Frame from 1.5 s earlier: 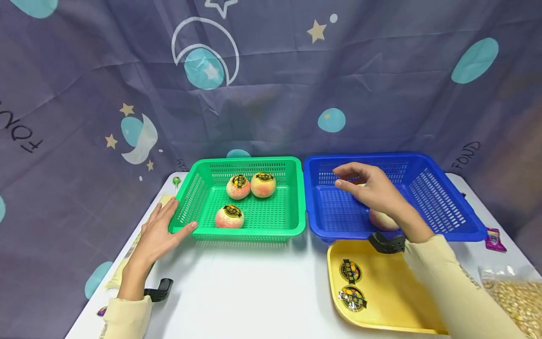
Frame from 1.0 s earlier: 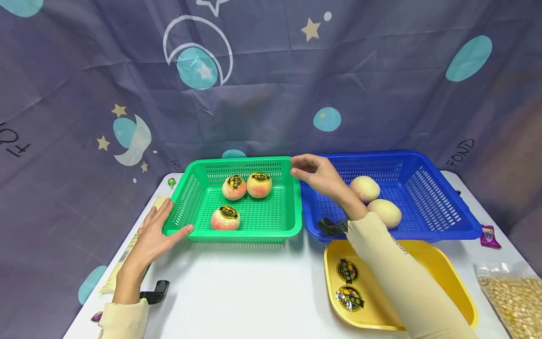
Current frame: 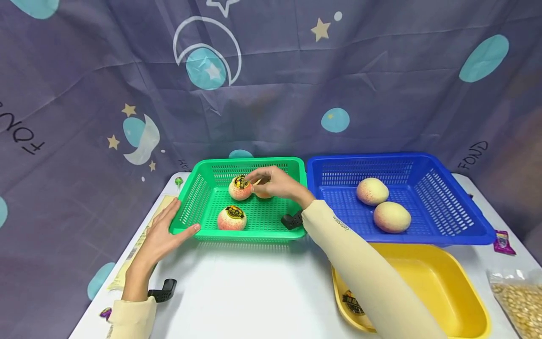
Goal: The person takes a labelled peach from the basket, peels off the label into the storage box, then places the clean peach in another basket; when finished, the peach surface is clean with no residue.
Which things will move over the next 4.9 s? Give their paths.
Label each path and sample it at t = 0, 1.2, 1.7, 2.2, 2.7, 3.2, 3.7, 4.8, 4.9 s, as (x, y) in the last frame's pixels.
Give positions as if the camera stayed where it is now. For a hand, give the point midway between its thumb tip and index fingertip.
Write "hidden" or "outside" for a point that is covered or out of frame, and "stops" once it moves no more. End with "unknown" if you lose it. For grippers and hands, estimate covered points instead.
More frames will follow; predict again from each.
pale pink-cream peach: (232, 219) (231, 220) (233, 221) (234, 214) (240, 206) (271, 238) (291, 282) stops
round black-and-gold label: (235, 213) (234, 216) (231, 220) (229, 212) (238, 200) (269, 233) (289, 278) (294, 277) (295, 277)
right hand: (255, 186) (234, 224) (238, 225) (234, 219) (241, 209) (271, 242) (293, 286) (301, 281) (301, 280)

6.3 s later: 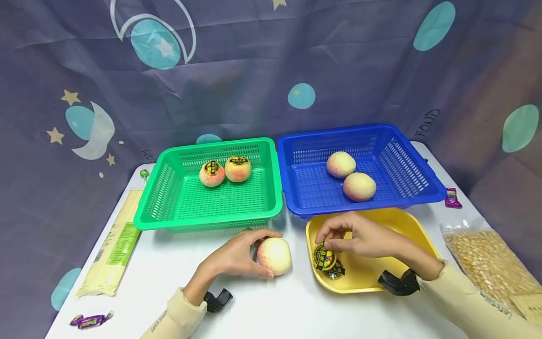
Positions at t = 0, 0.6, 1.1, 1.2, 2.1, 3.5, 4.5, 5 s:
pale pink-cream peach: (274, 256) (274, 256) (274, 257) (275, 257) (281, 260) (324, 161) (336, 153) (337, 163)
round black-and-gold label: (324, 257) (353, 244) stops
left hand: (285, 258) (285, 258) (284, 259) (285, 259) (291, 263) (333, 158) (345, 152) (344, 160)
right hand: (329, 247) (363, 241) (366, 238) (366, 237) (415, 189) (417, 176) stops

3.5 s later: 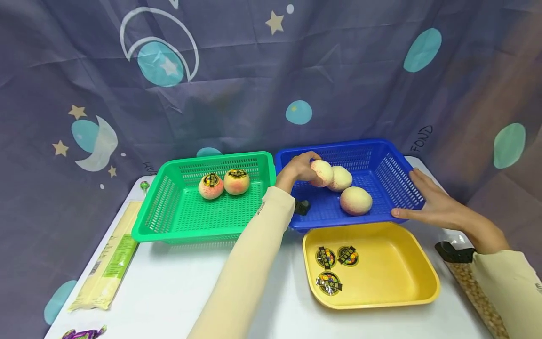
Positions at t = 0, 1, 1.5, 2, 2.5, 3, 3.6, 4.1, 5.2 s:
pale pink-cream peach: (320, 173) (333, 166) (333, 175) stops
left hand: (330, 170) (342, 164) (341, 173) (344, 170) (342, 156) (268, 162) (159, 211) stops
right hand: (411, 189) (409, 190) (410, 190) (410, 190) (410, 190) (410, 190) (402, 177) (357, 160) (246, 163)

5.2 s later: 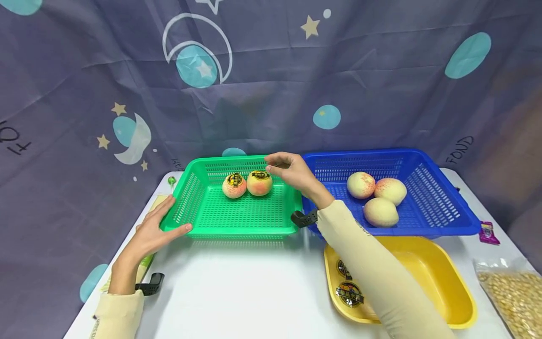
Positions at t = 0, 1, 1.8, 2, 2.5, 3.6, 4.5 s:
yellow peach with red blush: (259, 184) (259, 184) (255, 194) (252, 198) (251, 193) (283, 220) (290, 272)
round black-and-gold label: (260, 175) (259, 175) (254, 187) (251, 189) (249, 184) (286, 211) (288, 262)
right hand: (272, 165) (260, 173) (257, 193) (253, 197) (252, 192) (284, 220) (291, 272)

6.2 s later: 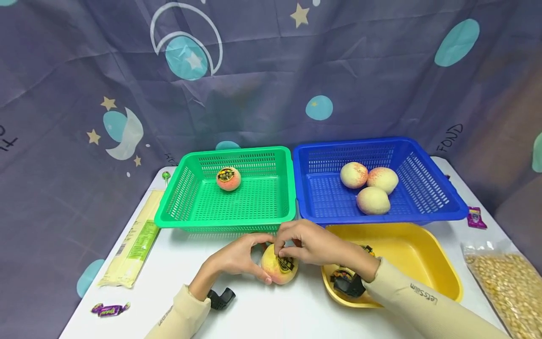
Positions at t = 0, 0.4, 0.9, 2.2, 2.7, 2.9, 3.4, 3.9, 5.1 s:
yellow peach with red blush: (279, 265) (277, 263) (278, 261) (278, 261) (281, 265) (287, 264) (317, 213) (344, 178) (351, 185)
round black-and-gold label: (285, 261) (303, 250) (362, 256) (379, 284) stops
left hand: (285, 265) (283, 263) (282, 262) (283, 262) (286, 265) (292, 263) (322, 212) (352, 177) (357, 183)
right hand: (285, 257) (307, 242) (362, 249) (390, 280) (409, 234) (424, 206) (435, 190) (436, 190) unknown

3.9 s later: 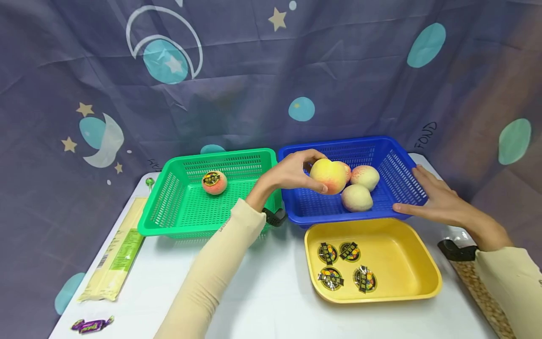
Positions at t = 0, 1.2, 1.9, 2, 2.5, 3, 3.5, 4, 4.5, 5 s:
yellow peach with red blush: (328, 177) (336, 183) (331, 187) stops
left hand: (335, 177) (341, 182) (339, 181) (339, 179) (314, 176) (224, 178) (172, 205) (169, 208) stops

